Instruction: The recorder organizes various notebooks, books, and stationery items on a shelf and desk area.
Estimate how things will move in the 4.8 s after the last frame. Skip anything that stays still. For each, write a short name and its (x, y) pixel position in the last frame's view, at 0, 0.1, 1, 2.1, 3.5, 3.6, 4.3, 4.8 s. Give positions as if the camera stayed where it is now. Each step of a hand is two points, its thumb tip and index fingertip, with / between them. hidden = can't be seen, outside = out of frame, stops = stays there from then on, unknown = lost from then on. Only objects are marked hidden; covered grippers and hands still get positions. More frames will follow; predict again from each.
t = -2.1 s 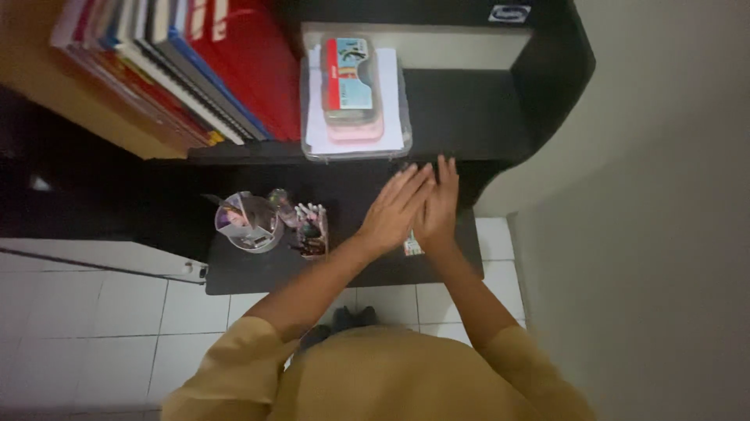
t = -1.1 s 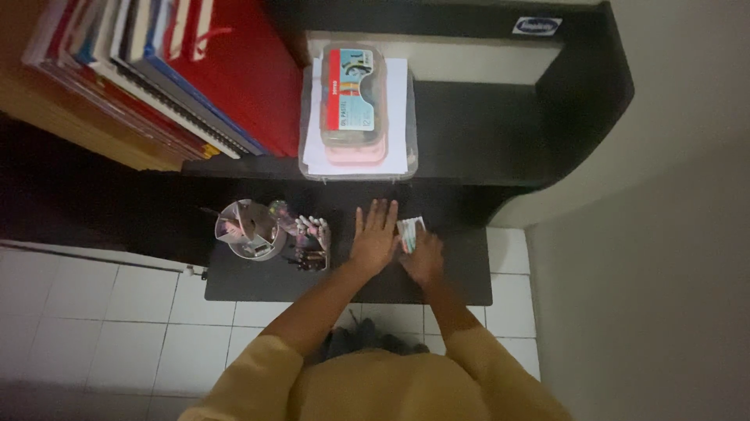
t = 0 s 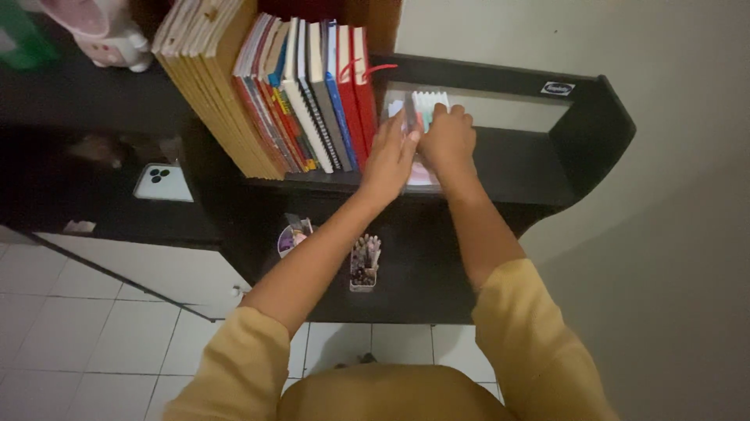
rectangular pen holder with pens: (364, 264) (364, 264) (364, 264) (367, 272) (506, 146) (503, 142) (488, 134) (490, 125)
left hand: (414, 134)/(400, 108) (412, 140)/(397, 115) (339, 243)/(344, 235) (350, 285)/(351, 272) (490, 178)/(481, 148) (484, 176)/(479, 145) (483, 173)/(478, 141) (456, 196)/(468, 177)
right hand: (416, 124)/(438, 115) (414, 118)/(438, 113) (354, 242)/(348, 234) (374, 283)/(377, 285) (536, 154)/(522, 153) (529, 152)/(516, 154) (508, 140)/(501, 140) (470, 190)/(471, 179)

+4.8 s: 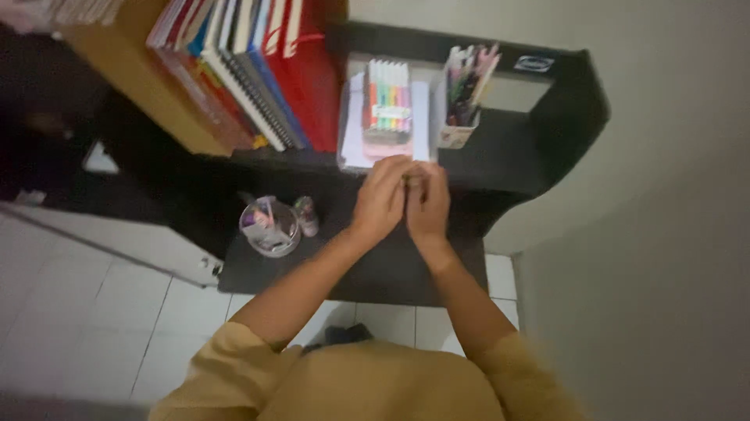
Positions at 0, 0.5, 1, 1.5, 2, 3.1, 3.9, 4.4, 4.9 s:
round white desk organizer: (271, 226) (271, 226) (262, 231) (272, 245) (318, 247) (524, 126) (518, 112) (520, 119) (520, 119)
left hand: (399, 182)/(411, 162) (282, 233)/(278, 213) (239, 226)/(231, 216) (248, 242)/(247, 247) (281, 238)/(285, 231) (509, 165)/(496, 109) (497, 164)/(501, 121) (463, 154)/(443, 113) (469, 143)/(454, 113)
right hand: (419, 175)/(421, 163) (289, 231)/(288, 201) (277, 250)/(272, 236) (284, 265)/(287, 262) (332, 275)/(335, 265) (539, 159)/(553, 149) (536, 149)/(567, 124) (467, 142)/(473, 120) (485, 136)/(491, 120)

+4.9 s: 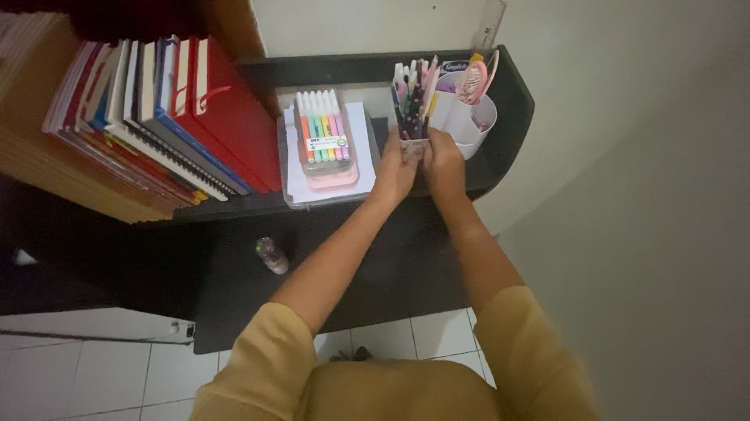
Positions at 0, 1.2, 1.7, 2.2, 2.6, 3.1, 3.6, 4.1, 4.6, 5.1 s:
clear pink tube of pens: (273, 255) (273, 255) (273, 255) (274, 254) (274, 254) (312, 257) (412, 204) (446, 138) (418, 137) (403, 130)
left hand: (417, 152)/(397, 126) (423, 155)/(401, 125) (399, 159)/(387, 141) (262, 250)/(263, 239) (285, 261)/(258, 237) (322, 266)/(317, 253) (411, 226)/(397, 186) (430, 166)/(427, 140) (390, 168)/(381, 141) (393, 173)/(383, 145)
right hand: (428, 143)/(429, 128) (417, 169)/(429, 144) (378, 182)/(383, 158) (284, 254)/(277, 241) (286, 264)/(286, 235) (304, 275)/(307, 249) (407, 215)/(420, 196) (427, 158)/(455, 131) (406, 165)/(427, 139) (396, 164)/(412, 143)

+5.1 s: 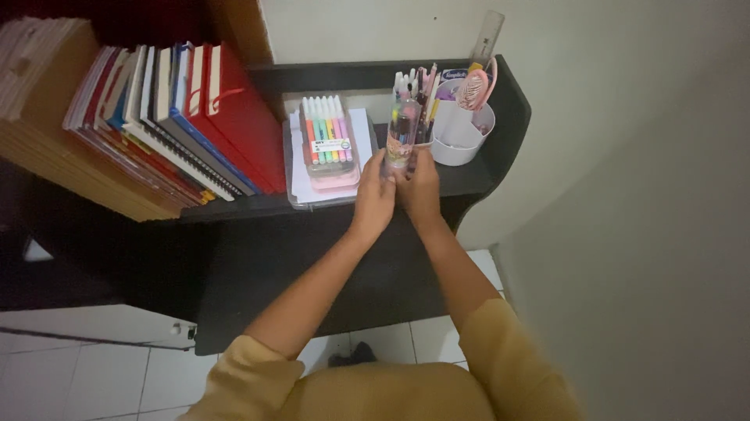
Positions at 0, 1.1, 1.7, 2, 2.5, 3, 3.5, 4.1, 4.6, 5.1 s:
clear pink tube of pens: (401, 137) (423, 146) (423, 142) (401, 142) (389, 138) stops
clear tray with paper and pencil cases: (330, 157) (330, 157) (330, 157) (330, 157) (330, 157) (330, 157) (330, 157) (330, 157) (330, 153) (309, 153)
left hand: (390, 178)/(381, 150) (391, 192)/(398, 163) (400, 193)/(401, 161) (342, 199)/(341, 170) (186, 191)/(119, 169) (217, 191)/(159, 156) (216, 191)/(164, 154) (274, 180)/(264, 154) (274, 173)/(270, 157) (276, 172)/(273, 152)
right hand: (393, 170)/(409, 149) (406, 172)/(427, 155) (407, 173)/(423, 153) (394, 185)/(412, 158) (248, 183)/(269, 142) (233, 175)/(244, 129) (232, 176)/(254, 133) (285, 190)/(285, 175) (380, 182)/(393, 170) (362, 183)/(376, 169)

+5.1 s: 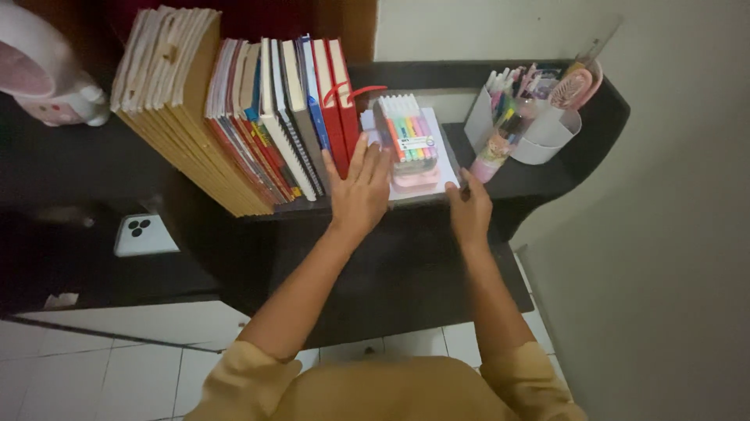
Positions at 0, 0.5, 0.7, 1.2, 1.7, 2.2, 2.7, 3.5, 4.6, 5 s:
clear pink tube of pens: (503, 143) (506, 142) (495, 129) (488, 124) (480, 110) (480, 108) (471, 105) stops
clear tray with paper and pencil cases: (410, 154) (426, 161) (426, 161) (426, 161) (426, 161) (426, 161) (426, 161) (413, 159) stops
row of books and notebooks: (285, 117) (285, 117) (285, 117) (285, 117) (285, 117) (285, 117) (285, 117) (285, 117) (299, 133) (290, 134)
left hand: (383, 172)/(384, 153) (426, 189)/(431, 170) (476, 193)/(486, 171) (485, 173)/(487, 151) (484, 158)/(476, 137) (482, 170)/(482, 150) (478, 182)/(482, 164) (405, 185)/(380, 163) (365, 207)/(349, 185) (349, 215)/(342, 188)
right hand: (451, 185)/(464, 171) (488, 169)/(508, 152) (482, 166)/(496, 149) (478, 165)/(483, 155) (465, 176)/(469, 157) (483, 171)/(485, 162) (476, 173)/(476, 162) (437, 177)/(448, 158) (361, 151)/(366, 100) (337, 170)/(358, 99)

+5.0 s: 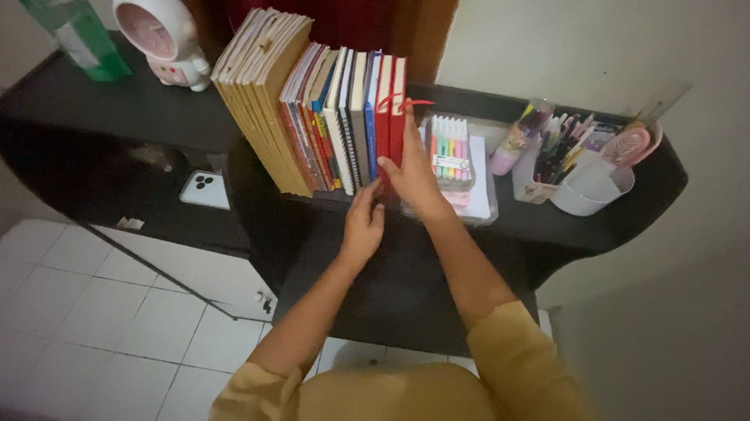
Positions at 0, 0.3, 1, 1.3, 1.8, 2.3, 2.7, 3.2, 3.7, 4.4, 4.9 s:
left hand: (378, 206)/(378, 179) (348, 192)/(362, 180) (334, 185)/(309, 150) (334, 186)/(318, 153) (349, 177)/(339, 143) (331, 130)/(299, 87) (293, 70)/(255, 12) (297, 103)/(246, 54) (323, 154)/(293, 118) (305, 190)/(302, 155) (300, 190)/(299, 159)
right hand: (378, 159)/(412, 99) (373, 171)/(409, 122) (352, 170)/(419, 135) (344, 169)/(416, 140) (350, 164)/(416, 137) (353, 124)/(422, 83) (348, 114)/(392, 64) (358, 127)/(413, 86) (350, 162)/(403, 125) (349, 188)/(378, 149) (353, 194)/(375, 157)

